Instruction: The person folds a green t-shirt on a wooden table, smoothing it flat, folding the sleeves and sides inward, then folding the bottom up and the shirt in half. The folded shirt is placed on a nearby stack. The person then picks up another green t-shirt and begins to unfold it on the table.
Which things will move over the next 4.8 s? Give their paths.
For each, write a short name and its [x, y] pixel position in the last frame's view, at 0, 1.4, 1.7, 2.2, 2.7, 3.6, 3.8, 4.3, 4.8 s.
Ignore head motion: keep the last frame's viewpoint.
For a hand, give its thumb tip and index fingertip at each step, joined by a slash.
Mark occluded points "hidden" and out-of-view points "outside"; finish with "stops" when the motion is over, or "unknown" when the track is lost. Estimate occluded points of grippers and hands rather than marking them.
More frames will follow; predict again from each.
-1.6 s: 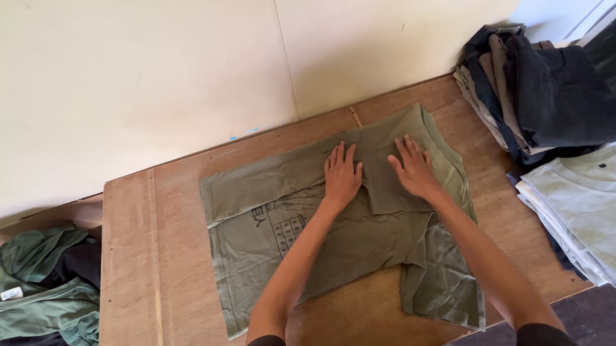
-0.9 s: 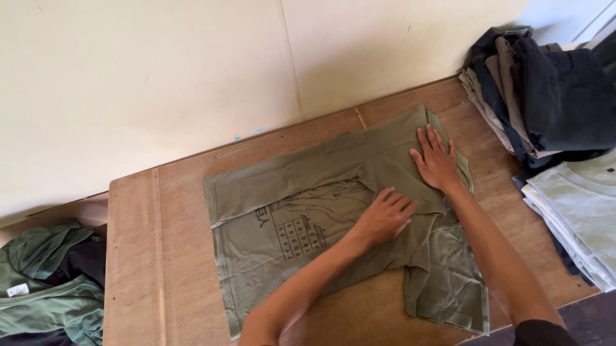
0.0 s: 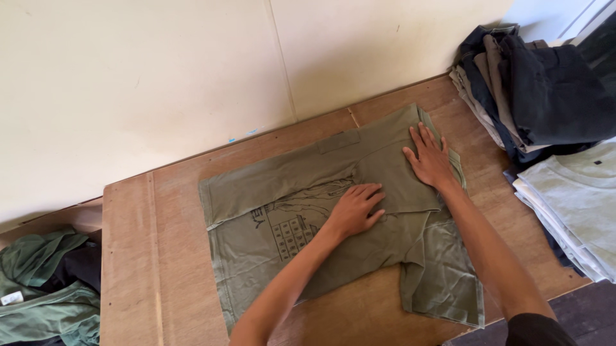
left hand: [381, 212]/[382, 195] [283, 186]/[257, 170] [247, 197]/[217, 186] [280, 181]/[252, 164] [239, 186]/[208, 178] [209, 181]/[198, 188] [206, 178]/[196, 189] [269, 166]/[254, 154] [296, 172]/[267, 156]
right hand: [405, 149]/[413, 127] [392, 144]/[406, 123] [391, 144]/[406, 122] [353, 151]/[362, 126] [377, 135]/[394, 113] [382, 135]/[399, 114] stops

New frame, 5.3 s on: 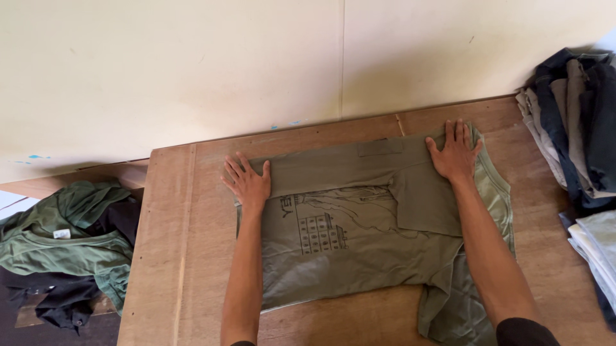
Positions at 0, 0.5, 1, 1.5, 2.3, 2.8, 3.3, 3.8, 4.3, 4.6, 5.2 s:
left hand: [268, 162]/[237, 152] [344, 179]/[325, 152] [277, 173]/[248, 157] [298, 175]/[275, 150] [409, 207]/[413, 201] [415, 146]/[411, 143] [407, 149]/[402, 147] [408, 148]/[403, 146] [407, 150]/[401, 147] [409, 152]/[400, 141] [397, 174]/[393, 147]
right hand: [429, 140]/[451, 120] [429, 141]/[451, 122] [427, 142]/[450, 122] [444, 135]/[456, 119] [456, 187]/[461, 165] [447, 210]/[462, 168] [463, 199]/[455, 168] [444, 200]/[452, 189] [475, 160]/[476, 158] [471, 175]/[475, 170] [471, 188]/[474, 173]

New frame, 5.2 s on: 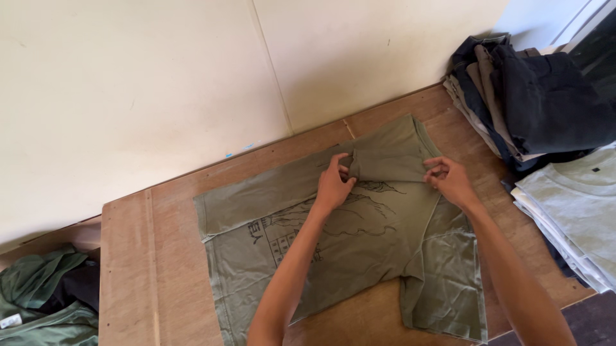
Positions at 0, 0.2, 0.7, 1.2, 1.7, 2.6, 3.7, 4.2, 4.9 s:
left hand: [355, 180]/[346, 154] [351, 180]/[344, 159] [352, 179]/[349, 156] [382, 195]/[369, 165] [369, 198]/[348, 166] [371, 203]/[342, 169] [367, 202]/[338, 169] [255, 186]/[237, 175] [211, 197]/[207, 197]
right hand: [425, 180]/[425, 164] [425, 183]/[422, 163] [428, 176]/[430, 152] [391, 188]/[402, 159] [399, 183]/[415, 155] [400, 183]/[417, 155] [386, 149]/[402, 128] [384, 150]/[400, 130] [388, 133]/[386, 130]

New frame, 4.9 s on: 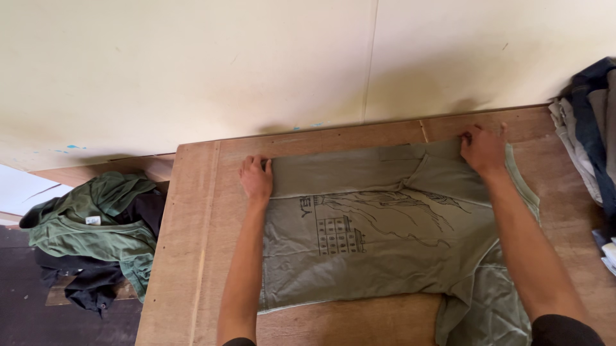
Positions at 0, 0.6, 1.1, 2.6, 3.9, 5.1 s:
olive green printed t-shirt: [392, 212] [392, 211] [387, 199] [384, 194] [388, 193] [383, 195]
left hand: [269, 161]/[265, 160] [266, 161]/[264, 157] [263, 151]/[260, 148] [306, 226]/[278, 202] [462, 329]/[484, 331] [436, 266]/[448, 250]
right hand: [464, 139]/[462, 135] [487, 139]/[484, 136] [487, 123]/[485, 121] [468, 210]/[490, 187] [520, 254]/[527, 240] [532, 272]/[543, 279]

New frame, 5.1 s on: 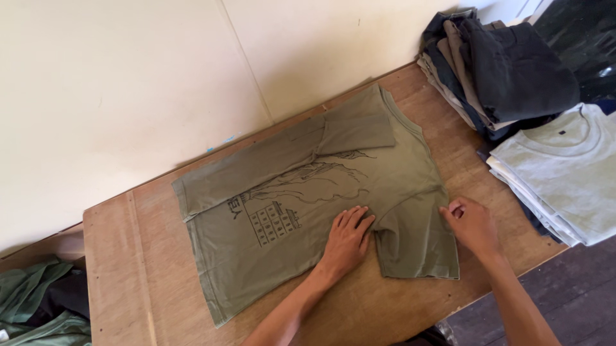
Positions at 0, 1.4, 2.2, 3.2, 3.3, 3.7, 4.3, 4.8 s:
left hand: [367, 233]/[371, 215] [404, 270]/[408, 262] [403, 238]/[403, 230] [379, 229]/[386, 218] [379, 227]/[384, 218] [377, 227]/[368, 201] [326, 253]/[330, 241] [305, 261]/[305, 255]
right hand: [441, 208]/[451, 211] [446, 268]/[445, 256] [459, 234]/[452, 225] [446, 214]/[441, 204] [446, 230]/[426, 204] [429, 201]/[419, 204] [430, 164]/[430, 175] [425, 148]/[422, 161]

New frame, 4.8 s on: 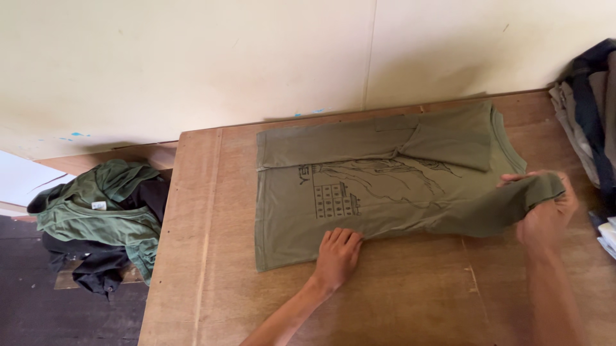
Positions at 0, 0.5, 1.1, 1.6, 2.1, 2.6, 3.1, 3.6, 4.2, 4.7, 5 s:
olive green printed t-shirt: [385, 178] [385, 177] [385, 167] [382, 162] stops
left hand: [357, 244]/[360, 238] [306, 242]/[309, 234] [264, 181]/[261, 177] [265, 168]/[261, 167] [266, 166]/[261, 165] [286, 167]/[267, 151] [353, 182]/[339, 158] [300, 181]/[274, 161] [266, 175]/[255, 162] [237, 189]/[231, 179] [253, 190]/[236, 177]
right hand: [538, 174]/[528, 187] [536, 171]/[532, 176] [519, 133]/[511, 127] [504, 121]/[496, 117] [494, 121]/[486, 122] [484, 110]/[510, 92] [358, 185]/[361, 158] [362, 186]/[376, 151] [311, 224]/[316, 184] [256, 239]/[255, 195] [295, 200]/[299, 165]

